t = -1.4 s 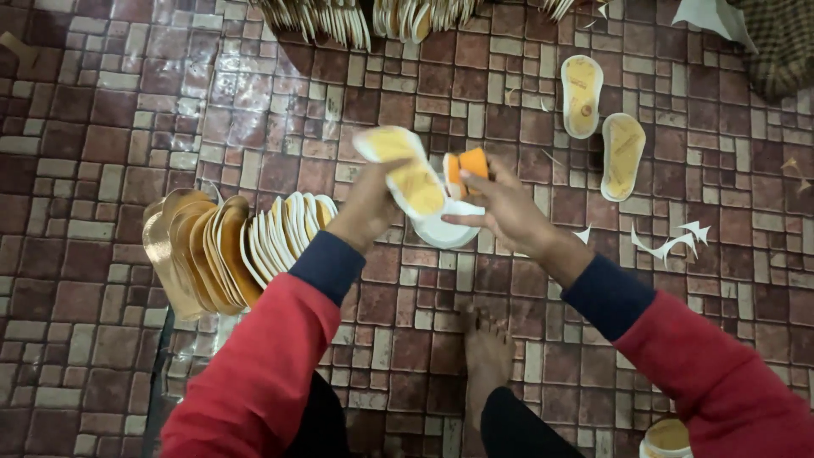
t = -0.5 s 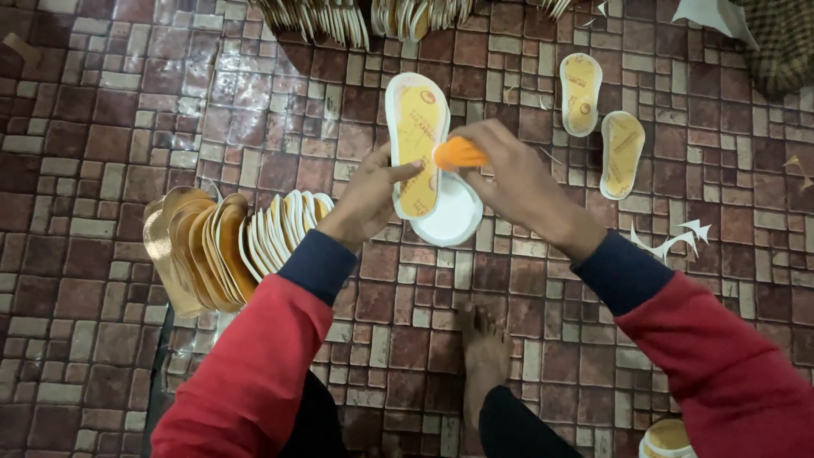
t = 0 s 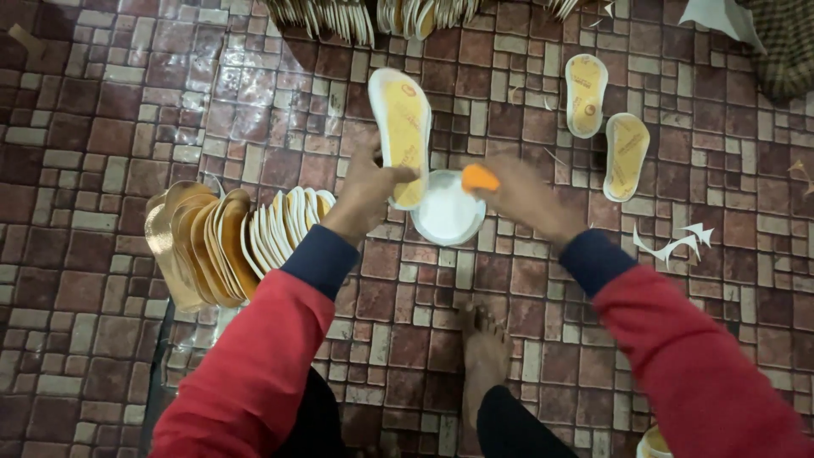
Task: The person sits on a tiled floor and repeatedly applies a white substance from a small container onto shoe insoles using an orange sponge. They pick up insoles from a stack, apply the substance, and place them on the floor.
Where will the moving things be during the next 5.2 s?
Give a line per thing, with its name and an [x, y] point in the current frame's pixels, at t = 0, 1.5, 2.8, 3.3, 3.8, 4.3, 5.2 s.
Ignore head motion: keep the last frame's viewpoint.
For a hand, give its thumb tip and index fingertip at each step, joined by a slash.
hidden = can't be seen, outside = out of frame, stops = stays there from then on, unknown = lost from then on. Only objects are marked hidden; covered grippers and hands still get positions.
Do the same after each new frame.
orange sponge: [480, 178] [460, 143] [464, 173] [485, 172] [483, 149] [487, 138] [538, 81]
yellow insole with white rim: [403, 135] [436, 206] [412, 178] [398, 174] [444, 164] [460, 126] [533, 68]
left hand: [420, 168]/[402, 135] [451, 183]/[448, 170] [411, 150]/[403, 135] [390, 144]/[373, 140] [451, 199]/[432, 165] [475, 200]/[441, 155] [348, 246]/[350, 238]
right hand: [473, 195]/[474, 169] [464, 157]/[449, 129] [467, 189]/[450, 161] [485, 179]/[485, 159] [456, 151]/[480, 146] [454, 158]/[498, 126] [518, 96]/[555, 70]

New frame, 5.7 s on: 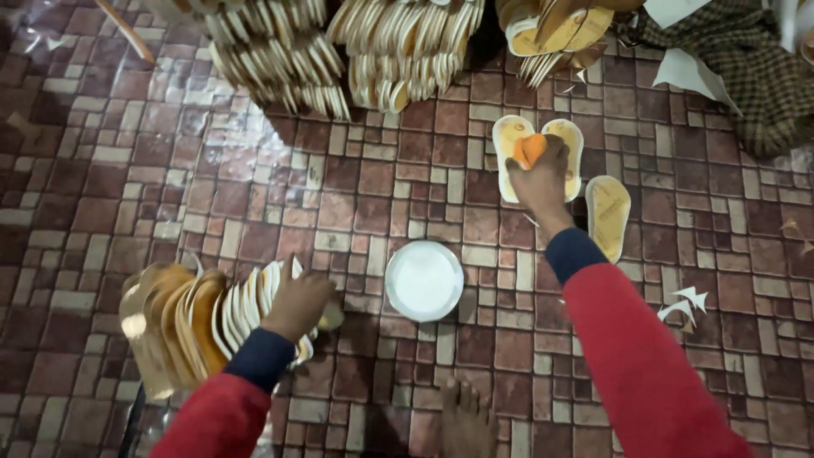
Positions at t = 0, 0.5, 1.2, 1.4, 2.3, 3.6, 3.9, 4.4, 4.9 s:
orange sponge: [529, 150] [440, 258] [436, 273] [469, 276] [439, 243] [433, 232] [408, 234] [421, 275] [430, 236]
yellow insole with white rim: [326, 312] [339, 280] [349, 270] [358, 257] [382, 231] [381, 258] [392, 273] [374, 253] [387, 238]
left hand: [317, 293]/[327, 290] [341, 265]/[335, 248] [364, 273]/[346, 245] [376, 274]/[364, 249] [397, 266]/[374, 217] [396, 244]/[385, 228] [409, 253]/[409, 241] [379, 230]/[376, 220] [395, 257]/[392, 232]
right hand: [508, 163]/[545, 140] [432, 274]/[433, 242] [441, 288]/[431, 265] [469, 294]/[461, 267] [436, 261]/[434, 236] [419, 249]/[422, 218] [421, 243]/[395, 223] [426, 287]/[405, 266] [413, 260]/[429, 215]

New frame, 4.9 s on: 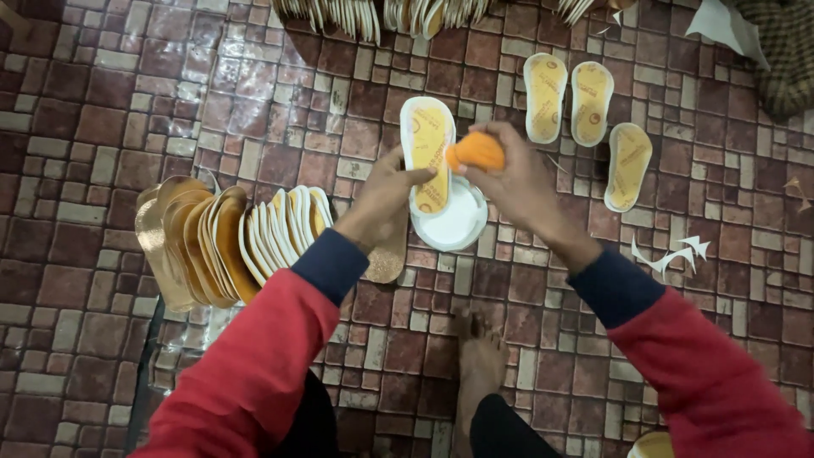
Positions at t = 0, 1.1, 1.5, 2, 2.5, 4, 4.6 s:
orange sponge: [476, 153] [484, 156] [461, 146] [454, 146] [462, 167] [468, 178] [499, 156]
yellow insole with white rim: [429, 155] [407, 146] [413, 179] [434, 192] [428, 185] [432, 187] [428, 142]
left hand: [439, 173]/[432, 151] [426, 179]/[409, 138] [438, 163]/[425, 152] [447, 175]/[446, 157] [439, 161]/[437, 148] [447, 163]/[442, 142] [425, 174]/[406, 157]
right hand: [458, 175]/[475, 132] [475, 168]/[480, 146] [458, 164]/[447, 133] [453, 159]/[440, 130] [456, 178]/[446, 156] [462, 194]/[456, 166] [490, 149]/[498, 146]

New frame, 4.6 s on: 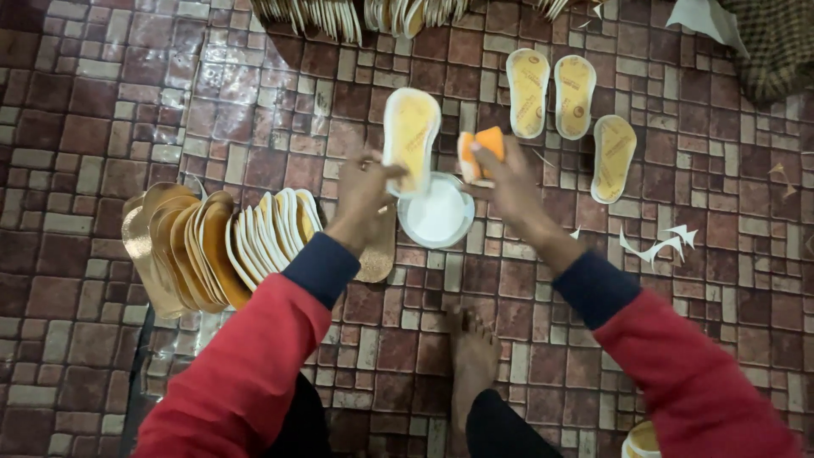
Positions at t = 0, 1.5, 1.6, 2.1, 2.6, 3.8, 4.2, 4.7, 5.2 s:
orange sponge: [481, 151] [495, 93] [500, 91] [479, 123] [472, 149] [497, 199] [465, 154] [471, 142] [475, 164]
yellow insole with white rim: [410, 140] [481, 92] stops
yellow insole with gold back: [376, 251] [376, 251] [374, 247] [368, 251] [368, 195] [389, 170] [416, 164] [421, 157] [409, 154]
left hand: [409, 172]/[390, 156] [370, 250]/[358, 219] [367, 250]/[358, 228] [358, 242]/[357, 234] [355, 196]/[373, 184] [396, 176]/[386, 173] [421, 183]/[424, 169] [424, 179]/[425, 160] [420, 177]/[409, 154]
right hand: [471, 144]/[480, 142] [481, 106]/[503, 89] [479, 100]/[507, 85] [476, 128]/[488, 109] [475, 136]/[471, 150] [491, 215]/[493, 192] [452, 171]/[464, 144] [463, 158]/[469, 132] [462, 182]/[469, 154]

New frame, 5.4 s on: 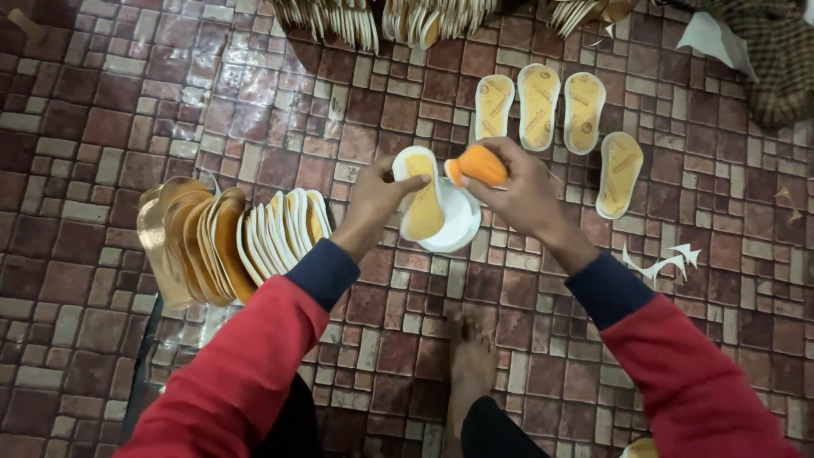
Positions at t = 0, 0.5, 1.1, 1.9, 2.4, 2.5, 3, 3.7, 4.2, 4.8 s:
orange sponge: [476, 167] [465, 156] [470, 190] [472, 176] [465, 188] [468, 175] [482, 173] [464, 153] [468, 168] [443, 210]
yellow insole with gold back: [418, 193] [424, 198] [410, 174] [420, 164] [416, 156] [421, 155] [424, 164] [429, 205] [417, 191] [416, 202]
left hand: [436, 179]/[422, 164] [441, 184]/[443, 165] [404, 145]/[397, 145] [444, 179]/[435, 169] [434, 173]/[427, 161] [440, 174]/[433, 162] [429, 187]/[412, 156] [451, 185]/[448, 176] [435, 163]/[430, 162] [408, 171]/[393, 166]
right hand: [462, 184]/[474, 150] [457, 168]/[453, 142] [461, 204]/[463, 175] [460, 185]/[466, 159] [469, 205]/[454, 177] [473, 188]/[456, 162] [475, 191]/[480, 160] [480, 166]/[454, 142] [468, 188]/[458, 156] [440, 219]/[429, 201]

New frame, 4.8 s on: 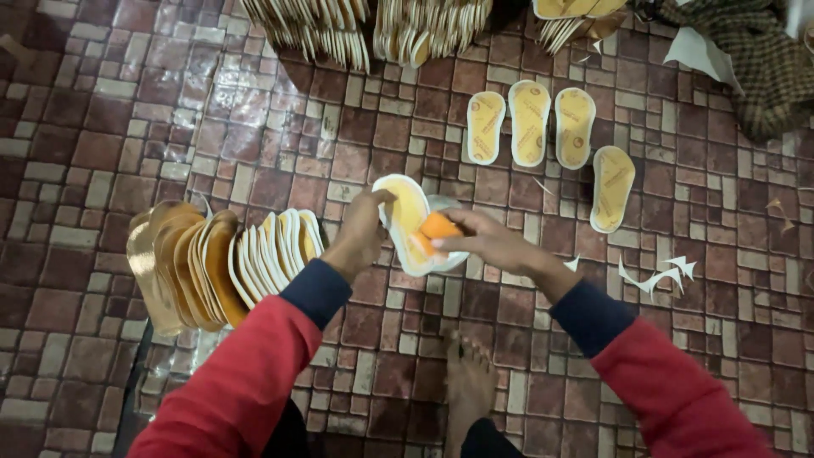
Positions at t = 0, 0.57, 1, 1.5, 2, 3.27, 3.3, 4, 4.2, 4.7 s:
orange sponge: [435, 233] [458, 128] [458, 128] [471, 139] [458, 187] [490, 228] [489, 232] [459, 211] [464, 202] [465, 208]
yellow insole with gold back: [408, 224] [446, 128] stops
yellow insole with white rim: hidden hidden hidden [331, 284] [377, 259] [404, 217] [406, 217] [409, 192] [413, 191] [411, 181]
left hand: [400, 193]/[386, 187] [343, 269]/[348, 259] [330, 262]/[333, 262] [328, 257]/[328, 264] [361, 252]/[357, 252] [412, 233]/[403, 203] [414, 233]/[407, 204] [418, 223]/[408, 178] [423, 222]/[416, 178] [429, 212]/[411, 164]
right hand: [433, 243]/[422, 223] [446, 129]/[458, 125] [451, 134]/[465, 118] [470, 145]/[474, 131] [454, 200]/[459, 177] [490, 244]/[488, 218] [488, 244]/[486, 219] [458, 230]/[450, 199] [461, 217]/[453, 191] [463, 224]/[455, 197]

